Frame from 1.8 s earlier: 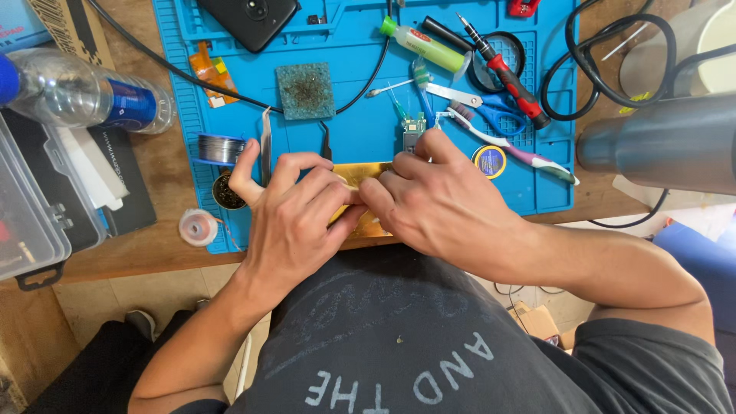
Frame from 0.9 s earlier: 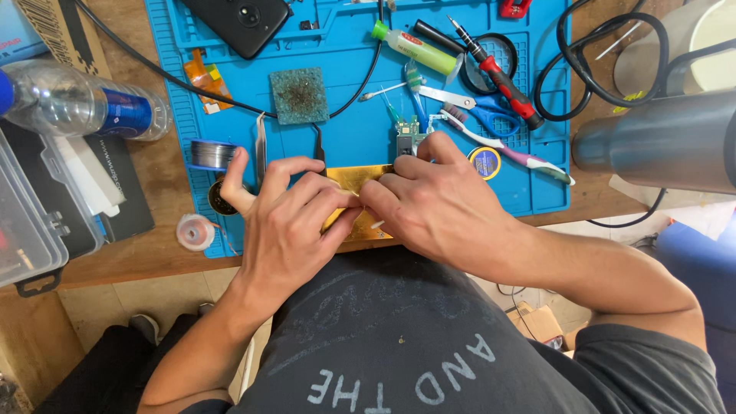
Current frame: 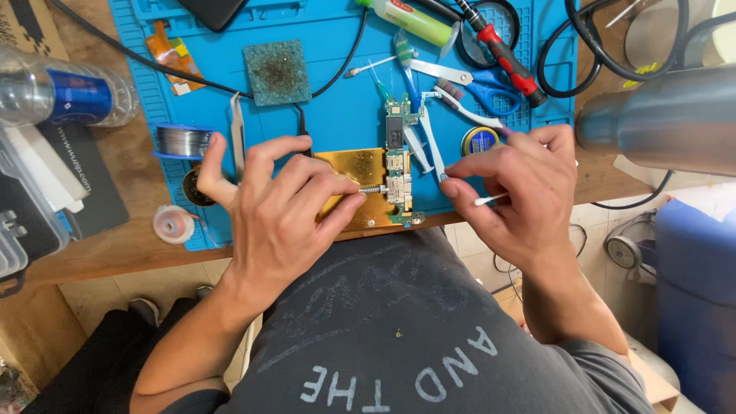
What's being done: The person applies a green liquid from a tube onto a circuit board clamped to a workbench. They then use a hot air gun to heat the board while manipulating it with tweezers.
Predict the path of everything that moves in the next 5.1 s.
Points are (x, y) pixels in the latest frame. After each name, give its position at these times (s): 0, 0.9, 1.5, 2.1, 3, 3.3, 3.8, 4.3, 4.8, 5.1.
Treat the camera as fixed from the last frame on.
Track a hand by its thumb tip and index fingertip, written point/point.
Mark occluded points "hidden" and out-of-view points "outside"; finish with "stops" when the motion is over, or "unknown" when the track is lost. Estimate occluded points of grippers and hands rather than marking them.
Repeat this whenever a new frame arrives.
white cotton swab: (491, 199) (459, 210) (450, 219) (432, 233) (480, 220) (466, 179) (462, 171) (439, 170) (451, 175) (451, 175)
gold circuit board holder: (350, 184) (360, 182) (334, 166) (326, 161) (326, 161) (333, 161) (330, 163) (329, 164) (322, 162) (322, 162)
green phone circuit board: (398, 161) (400, 158) (377, 144) (369, 140) stops
left hand: (363, 182)/(341, 203) (368, 179)/(363, 186) (346, 165)/(341, 173) (355, 176)/(352, 201) (344, 198)/(354, 211) (370, 214)/(359, 160) (371, 209)/(351, 164) (367, 206)/(354, 168) (323, 259)/(334, 226) (345, 181)/(351, 179)
right hand: (446, 186)/(453, 179) (418, 230)/(435, 204) (409, 218)/(425, 206) (398, 219)/(393, 205) (479, 248)/(447, 177) (447, 191)/(456, 147) (451, 169)/(462, 149) (425, 184)/(442, 173) (493, 190)/(473, 180) (467, 182)/(470, 177)

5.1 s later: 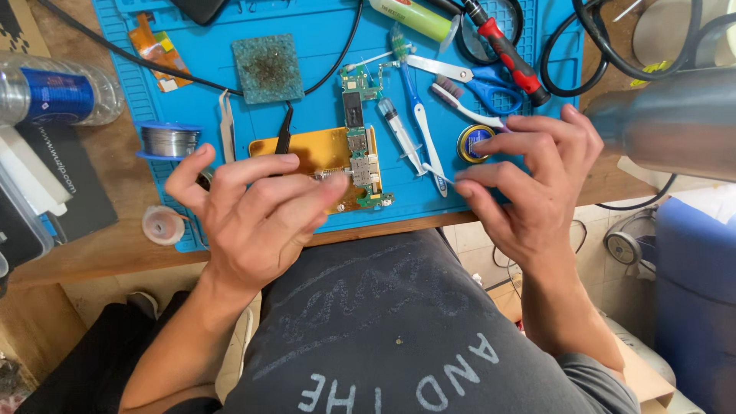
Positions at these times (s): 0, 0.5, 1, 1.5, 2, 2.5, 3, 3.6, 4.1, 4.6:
green flux syringe tube: (413, 16) (413, 16) (413, 16) (408, 21) (497, 113) (509, 181) (483, 173) (434, 226) (411, 232) (446, 194)
small green cap: outside outside outside outside (481, 76) (505, 159) (456, 156) (376, 225) (357, 231) (312, 164)
left hand: (335, 187)/(341, 185) (340, 283)/(358, 229) (344, 299)/(385, 251) (372, 253)/(374, 252) (313, 321)/(340, 266) (318, 241)/(323, 229) (348, 234)/(351, 220) (377, 243)/(374, 217) (350, 260)/(354, 226) (320, 177)/(309, 155)
right hand: (461, 188)/(465, 181) (459, 214)/(449, 198) (424, 126)/(449, 93) (424, 41)/(441, 21) (487, 143)/(515, 120) (498, 200)/(527, 175) (479, 190)/(500, 168) (462, 243)/(457, 219) (441, 249)/(440, 231) (463, 221)/(484, 198)

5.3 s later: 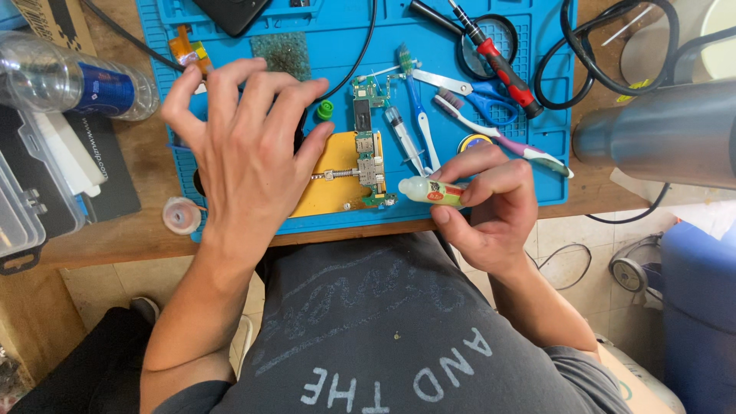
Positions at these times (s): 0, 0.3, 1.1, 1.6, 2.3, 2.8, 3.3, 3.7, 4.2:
green flux syringe tube: (439, 192) (369, 201) (224, 241) (161, 249) (245, 244) (307, 268) (302, 259) (308, 249) (337, 250)
black curved tweezers: (299, 136) (299, 136) (284, 177) (280, 192) (393, 223) hidden hidden hidden hidden
left hand: (325, 123)/(321, 91) (356, 236)/(359, 183) (242, 261)/(225, 227) (189, 283)/(178, 231) (270, 275)/(264, 221) (334, 302)/(315, 254) (329, 289)/(312, 242) (334, 289)/(324, 235) (362, 286)/(356, 234)
right hand: (438, 215)/(475, 203) (379, 227)/(410, 226) (298, 160)/(291, 158) (279, 188)/(292, 179) (387, 241)/(389, 221) (377, 254)/(380, 242) (391, 225)/(386, 228) (400, 248)/(388, 244) (425, 244)/(403, 238)

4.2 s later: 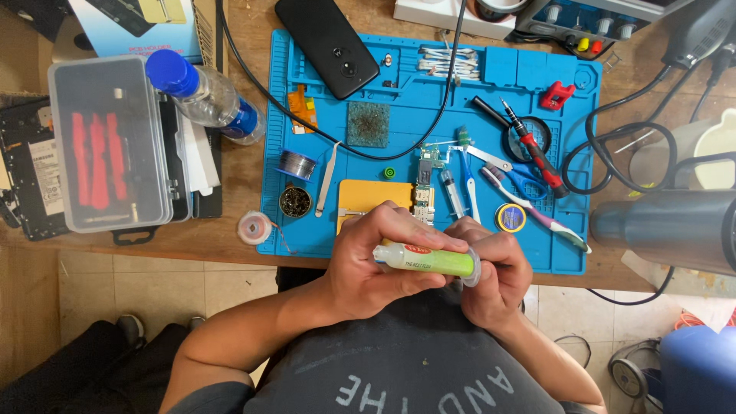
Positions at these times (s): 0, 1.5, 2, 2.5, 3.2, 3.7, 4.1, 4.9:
green flux syringe tube: (428, 259) (431, 261) (430, 261) (430, 261) (380, 233) (347, 219) (378, 232) (413, 262)
black curved tweezers: hidden hidden hidden hidden (468, 225) (441, 223) (467, 253) hidden
left hand: (445, 289)/(444, 248) (448, 289)/(448, 250) (449, 288)/(447, 251) (453, 291)/(450, 253) (407, 257)/(385, 223) (370, 239)/(357, 209) (398, 255)/(386, 223) (440, 291)/(432, 255)
right hand: (485, 273)/(459, 269) (486, 273)/(463, 268) (485, 273)/(461, 268) (484, 274)/(460, 268) (491, 244)/(480, 234) (465, 235)/(453, 237) (485, 265)/(468, 263) (471, 274)/(454, 266)

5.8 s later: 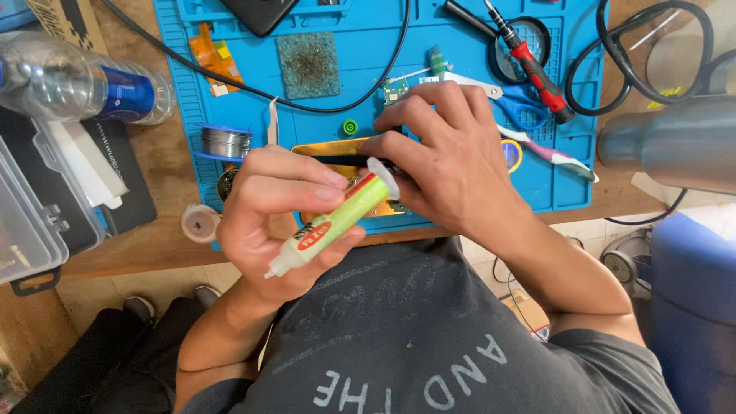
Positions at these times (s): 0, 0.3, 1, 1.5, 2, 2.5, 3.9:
green flux syringe tube: (333, 224) (384, 231) (472, 234) (506, 215) (464, 216) (457, 213) (472, 208)
black curved tweezers: (345, 160) (296, 153) stops
left hand: (358, 235)/(330, 205) (392, 249)/(388, 218) (435, 249)/(407, 176) (400, 247)/(402, 227) (400, 268)/(371, 253) (397, 258)/(365, 252) (398, 255)/(360, 250)
right hand: (361, 173)/(369, 149) (393, 238)/(391, 173) (508, 248)/(487, 211) (528, 233)/(531, 209) (473, 236)/(484, 209) (467, 232)/(477, 208) (489, 221)/(500, 201)

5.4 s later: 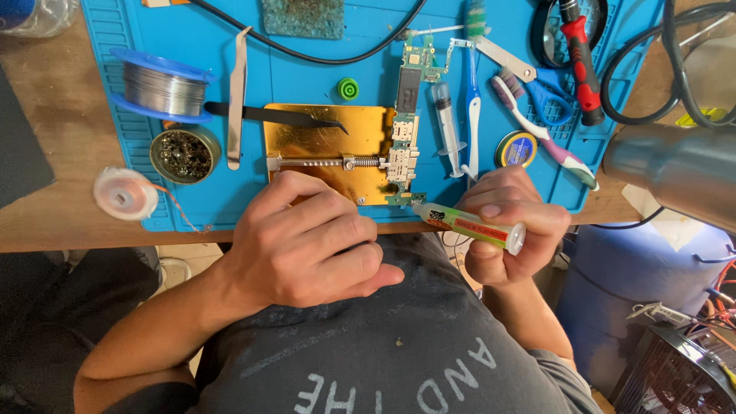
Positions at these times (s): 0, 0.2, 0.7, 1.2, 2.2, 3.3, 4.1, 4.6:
green flux syringe tube: (469, 225) (486, 223) (469, 223) (468, 227) (470, 231) (471, 228) (471, 235) (441, 289)
left hand: (409, 279)/(355, 262) (410, 278)/(356, 262) (408, 279)/(354, 262) (407, 279)/(355, 262) (393, 314)/(372, 260) (413, 295)/(373, 260) (414, 293)/(374, 262) (410, 321)/(425, 263)
right hand: (481, 246)/(491, 220) (504, 244)/(517, 216) (482, 245)/(495, 218) (477, 251)/(497, 221) (476, 254)/(491, 225) (476, 253)/(490, 224) (477, 256)/(488, 234) (455, 325)/(499, 293)

